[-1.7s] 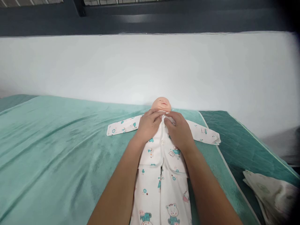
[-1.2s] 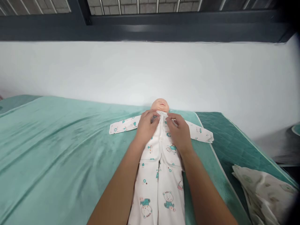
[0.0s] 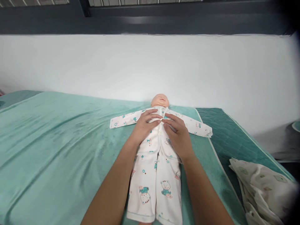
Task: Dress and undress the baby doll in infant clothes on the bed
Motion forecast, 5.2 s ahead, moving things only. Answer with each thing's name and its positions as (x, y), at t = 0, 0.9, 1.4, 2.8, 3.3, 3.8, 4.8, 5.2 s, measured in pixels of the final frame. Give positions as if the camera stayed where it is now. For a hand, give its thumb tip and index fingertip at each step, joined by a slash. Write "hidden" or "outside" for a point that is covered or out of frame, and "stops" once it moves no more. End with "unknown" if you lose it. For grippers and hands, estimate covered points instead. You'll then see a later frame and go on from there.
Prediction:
left hand: (159, 120)/(163, 118) (160, 120)/(163, 116) (159, 122)/(164, 118) (158, 119)/(162, 116) (160, 132)/(161, 133) (160, 130)/(159, 134) (160, 131)/(160, 134) (160, 134)/(159, 136)
right hand: (166, 124)/(161, 121) (166, 124)/(161, 119) (167, 124)/(164, 116) (166, 119)/(166, 120) (167, 125)/(169, 120) (162, 135)/(162, 134) stops

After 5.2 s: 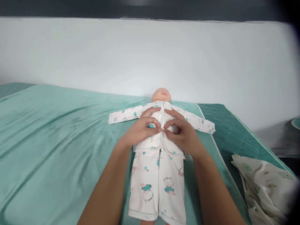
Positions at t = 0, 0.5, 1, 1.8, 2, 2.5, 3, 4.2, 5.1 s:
white printed baby shirt: (162, 126) (162, 124) (162, 124) (162, 122) (161, 121) (179, 124) (171, 125) (136, 135) (140, 132)
baby doll: (162, 122) (162, 122) (162, 122) (162, 122) (162, 122) (162, 122) (162, 122) (160, 122) (169, 119)
left hand: (162, 130)/(162, 132) (161, 130)/(163, 131) (164, 131)/(163, 129) (138, 112)/(135, 109) (144, 113)/(141, 113) (128, 111)/(129, 112) (138, 113)/(145, 106) (133, 110)/(135, 110) (125, 117)/(126, 106)
right hand: (165, 131)/(165, 130) (165, 130)/(165, 130) (164, 129)/(164, 130) (182, 115)/(181, 113) (174, 117)/(176, 116) (198, 119)/(201, 119) (179, 113)/(174, 109) (139, 115)/(135, 106) (149, 108)/(145, 105)

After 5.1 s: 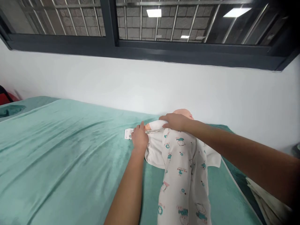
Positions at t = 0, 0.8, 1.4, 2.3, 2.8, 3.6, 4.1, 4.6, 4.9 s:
white printed baby shirt: (155, 147) (152, 153) (201, 154) (200, 151) (199, 150) (195, 151) (198, 153) (216, 156) (216, 156)
white printed baby pants: (185, 178) (185, 178) (185, 178) (185, 178) (185, 178) (185, 178) (185, 178) (175, 180) (174, 183)
baby doll: (182, 136) (175, 136) (175, 136) (169, 133) (168, 132) (163, 130) (167, 134) (175, 138) (175, 138)
left hand: (141, 132)/(142, 122) (149, 131)/(149, 121) (199, 131)/(193, 132) (193, 137)/(193, 134) (193, 135)/(194, 131) (181, 131)/(185, 128) (188, 137)/(190, 133) (164, 125)/(165, 123) (169, 129)/(166, 125)
right hand: (164, 125)/(160, 122) (195, 137)/(193, 132) (200, 135)/(197, 132) (204, 135)/(200, 134) (207, 135)/(202, 133) (212, 135)/(212, 133) (213, 134)/(210, 131) (183, 134)/(180, 129) (180, 137)/(180, 128)

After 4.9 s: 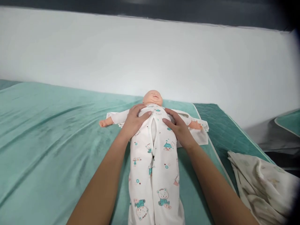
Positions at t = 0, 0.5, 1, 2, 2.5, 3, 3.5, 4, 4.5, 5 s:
white printed baby pants: (154, 167) (153, 176) (158, 182) (158, 198) (156, 181) (155, 171) (155, 177) (156, 178) (157, 181) (157, 178)
left hand: (151, 112)/(149, 107) (152, 117)/(150, 122) (153, 118)/(147, 126) (141, 127)/(140, 135) (144, 127)/(141, 118) (148, 123)/(149, 118) (146, 124)/(147, 123) (145, 122)/(145, 123) (141, 139)/(142, 142) (146, 135)/(145, 134)
right hand: (164, 120)/(165, 110) (164, 124)/(158, 117) (170, 127)/(170, 134) (174, 131)/(179, 141) (170, 127)/(171, 129) (171, 126)/(175, 127) (170, 129)/(180, 137) (167, 142)/(172, 138) (169, 137)/(175, 138) (171, 136)/(176, 137)

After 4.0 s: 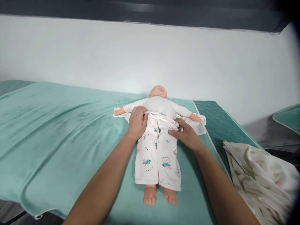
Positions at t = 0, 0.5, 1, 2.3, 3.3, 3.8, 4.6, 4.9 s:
white printed baby pants: (158, 151) (159, 154) (159, 153) (159, 155) (159, 154) (159, 154) (158, 156) (159, 159)
left hand: (148, 114)/(148, 114) (145, 126)/(146, 129) (149, 124)/(148, 124) (148, 125)/(146, 131) (147, 124)/(145, 130) (146, 124)/(145, 130) (155, 134)/(149, 130) (151, 134)/(149, 132)
right hand: (168, 130)/(172, 128) (169, 127)/(174, 128) (171, 126)/(175, 127) (168, 126)/(172, 110) (170, 127)/(174, 109) (170, 126)/(173, 110) (166, 133)/(172, 136) (171, 141)/(175, 148)

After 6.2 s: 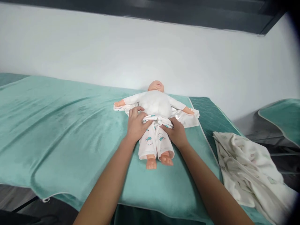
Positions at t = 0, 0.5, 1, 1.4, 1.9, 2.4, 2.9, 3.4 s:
white printed baby pants: (156, 137) (156, 141) (157, 143) (156, 135) (157, 141) (154, 146) (155, 208) hidden
left hand: (151, 119)/(148, 118) (149, 132)/(146, 129) (147, 132)/(145, 128) (147, 124)/(148, 119) (148, 139)/(146, 138) (145, 143)/(145, 144) (147, 205)/(145, 192) unknown
right hand: (161, 125)/(166, 124) (163, 128)/(167, 124) (164, 137)/(167, 132) (161, 132)/(167, 124) (162, 135)/(167, 129) (158, 167)/(163, 146) (187, 219)/(175, 188) unknown

